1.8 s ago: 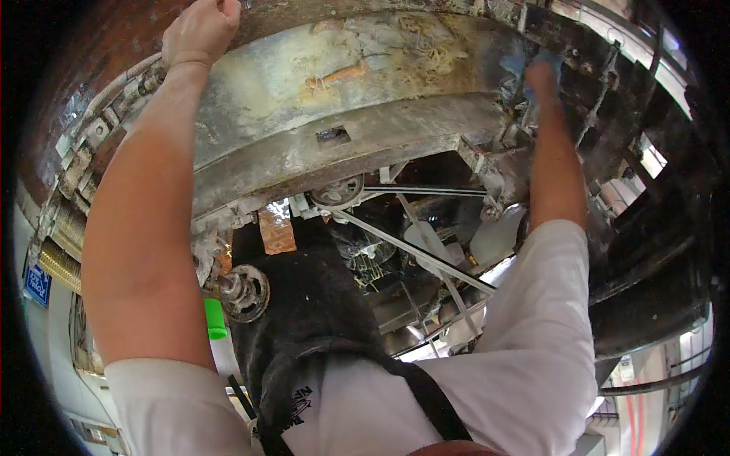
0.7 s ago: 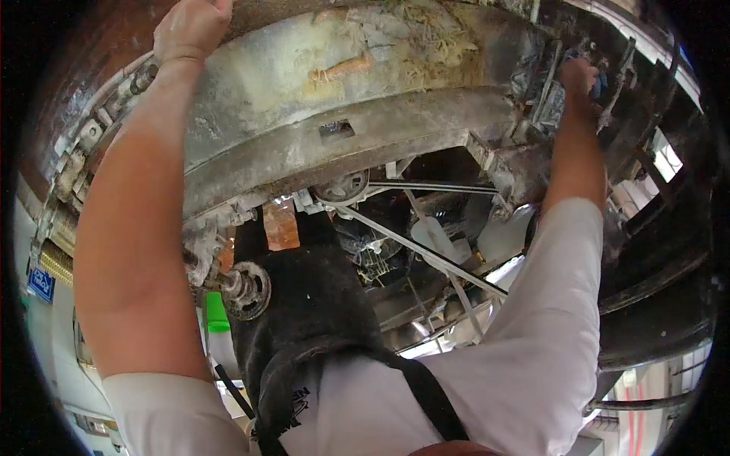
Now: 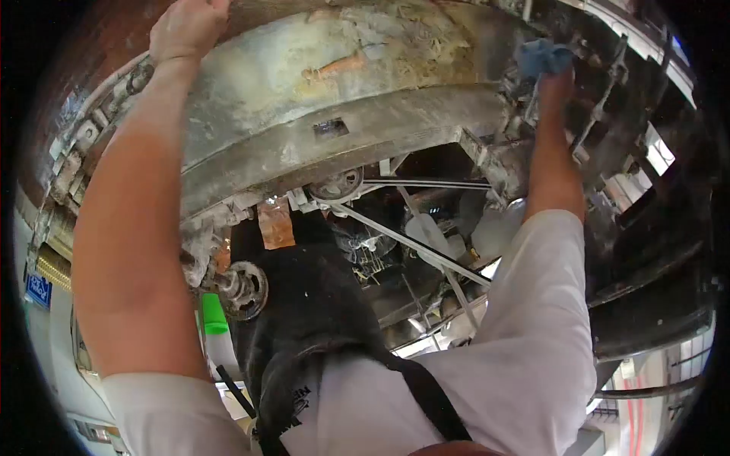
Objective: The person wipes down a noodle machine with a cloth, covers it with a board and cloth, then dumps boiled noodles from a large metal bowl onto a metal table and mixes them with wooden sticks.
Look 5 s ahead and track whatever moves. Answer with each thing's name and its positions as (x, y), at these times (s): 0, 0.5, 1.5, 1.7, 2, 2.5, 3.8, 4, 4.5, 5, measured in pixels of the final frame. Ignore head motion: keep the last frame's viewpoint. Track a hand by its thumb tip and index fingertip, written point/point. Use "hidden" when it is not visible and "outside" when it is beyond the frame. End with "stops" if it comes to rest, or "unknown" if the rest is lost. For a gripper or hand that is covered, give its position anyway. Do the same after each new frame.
blue cloth: (543, 58) (568, 108) (558, 97) (561, 107) (566, 108) (551, 98) (566, 61) (566, 53) (536, 110) (560, 87)
right hand: (542, 70)/(553, 64) (566, 101)/(579, 110) (559, 101)/(556, 103) (558, 104)/(554, 106) (549, 102)/(552, 109) (547, 97)/(547, 103) (562, 59)/(566, 59) (559, 60)/(561, 58) (554, 119)/(556, 119) (548, 95)/(551, 101)

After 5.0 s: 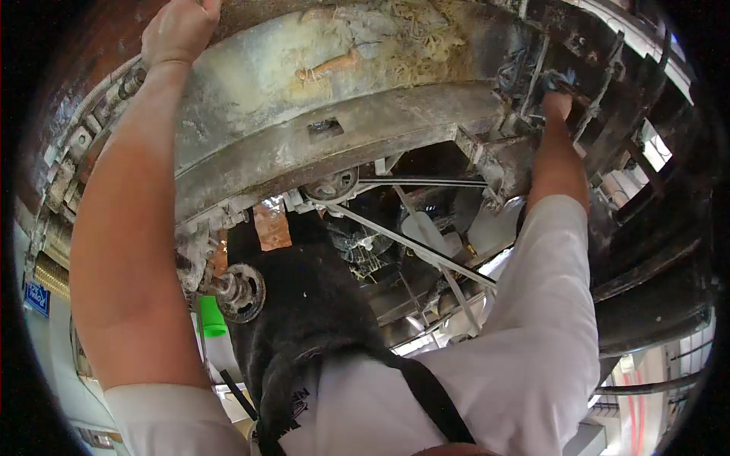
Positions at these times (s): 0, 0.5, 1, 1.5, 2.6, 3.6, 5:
blue cloth: (555, 83) (512, 119) (498, 125) (500, 73) outside outside outside
right hand: (543, 92)/(547, 97) (517, 126)/(520, 119) (504, 120)/(507, 115) (513, 74)/(512, 68) outside outside outside

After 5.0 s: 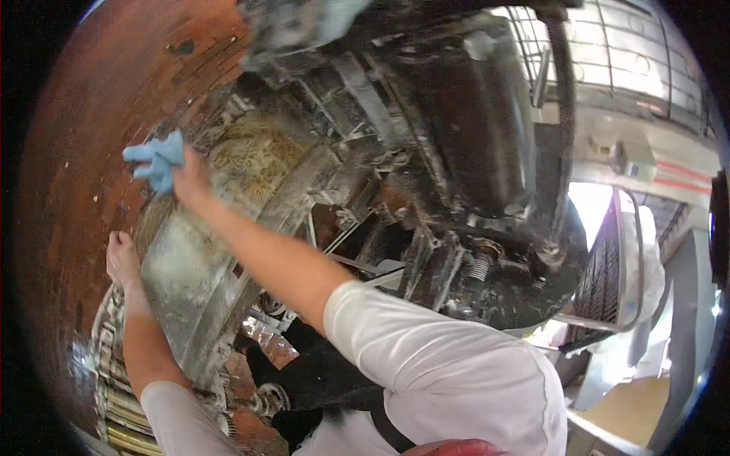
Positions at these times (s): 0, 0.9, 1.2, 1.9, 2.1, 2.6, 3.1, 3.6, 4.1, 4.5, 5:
blue cloth: (156, 161) (301, 163) (296, 110) (185, 215) (188, 218) (280, 112) (186, 236) (261, 128) (284, 148) (187, 258) (172, 257)
pile of noodle scraps: (251, 162) (251, 162) (251, 162) (174, 276) (162, 284) (162, 284) (166, 281) (199, 267) (203, 260) (172, 290) (181, 280)
right hand: (175, 170)/(179, 148) (278, 172)/(291, 165) (276, 120)/(281, 110) (179, 234)/(181, 219) (197, 204)/(204, 202) (265, 134)/(270, 125) (200, 232)/(195, 226) (254, 149)/(256, 142) (265, 183)/(269, 180) (186, 272)/(191, 272) (180, 250)/(184, 246)

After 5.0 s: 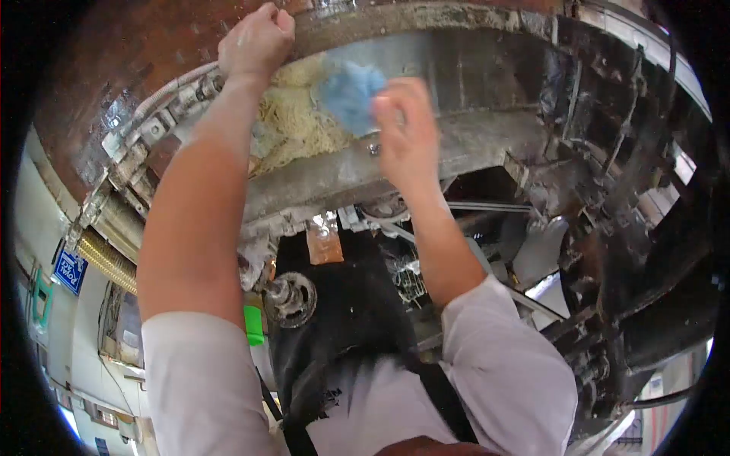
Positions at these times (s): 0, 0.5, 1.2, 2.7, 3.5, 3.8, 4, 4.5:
blue cloth: (351, 96) (482, 66) (411, 74) (532, 83) (472, 85) (430, 113) (388, 111) (350, 148)
right hand: (375, 100)/(379, 97) (519, 46)/(533, 51) (433, 77)/(431, 58) (502, 81)/(508, 77) (476, 84)/(478, 80) (408, 116)/(409, 113) (410, 105)/(407, 98) (375, 138)/(367, 132)

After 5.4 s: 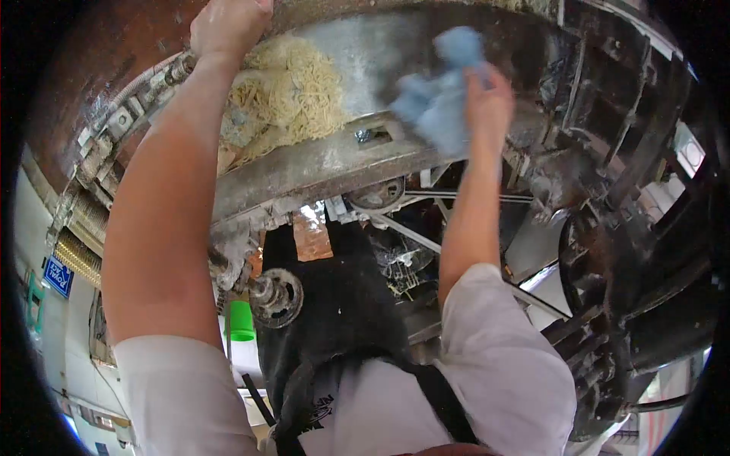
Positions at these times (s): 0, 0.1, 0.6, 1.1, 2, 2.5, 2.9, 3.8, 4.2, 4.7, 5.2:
blue cloth: (441, 96) (510, 60) (396, 53) (527, 43) (440, 127) (437, 125) (447, 124) (427, 121) stops
orange-handled knife: (235, 130) (235, 130) (235, 130) (235, 130) (235, 130) (235, 130) (235, 130) (235, 130) (235, 139) (241, 150) (251, 155)
left hand: outside outside outside outside outside outside outside (271, 36)/(265, 24) (241, 163)/(235, 156) (236, 182)/(226, 171) (242, 183)/(232, 172)
right hand: (461, 71)/(475, 67) (508, 47)/(521, 51) (417, 49)/(421, 33) (493, 50)/(500, 47) (448, 142)/(451, 132) (441, 132)/(446, 132) (443, 131)/(448, 134) (436, 125)/(440, 125) stops

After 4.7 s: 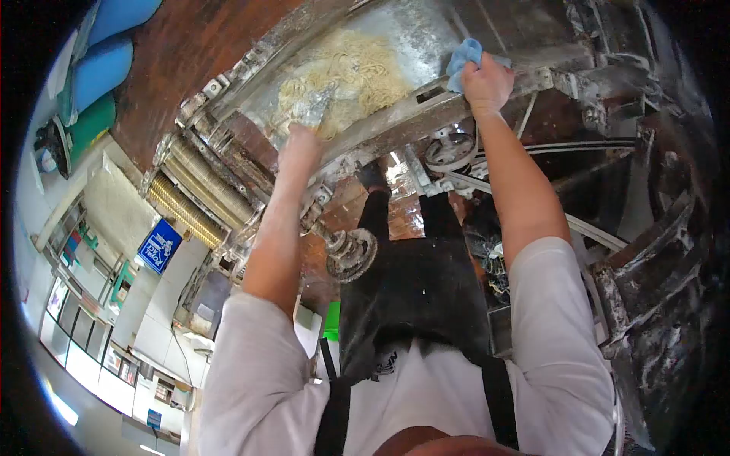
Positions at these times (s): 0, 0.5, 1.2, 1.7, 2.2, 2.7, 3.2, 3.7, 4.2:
blue cloth: (463, 62) (463, 62) (433, 87) (436, 84) stops
orange-handled knife: (313, 114) (311, 102) (419, 13) (486, 49) (492, 52) stops
long wooden-handled knife: hidden hidden hidden hidden (293, 114) (319, 104) (305, 120) (307, 109) (471, 33)
left hand: (312, 142)/(304, 136) (309, 129)/(303, 125) (395, 40)/(400, 24) (456, 57)/(456, 52) (299, 116)/(288, 106) (310, 133)/(301, 120) (306, 136)/(311, 134) (315, 126)/(313, 128) (459, 44)/(464, 38)
right hand: (473, 62)/(479, 64) (473, 65)/(480, 67) (449, 86)/(452, 81) (442, 88)/(449, 86) stops

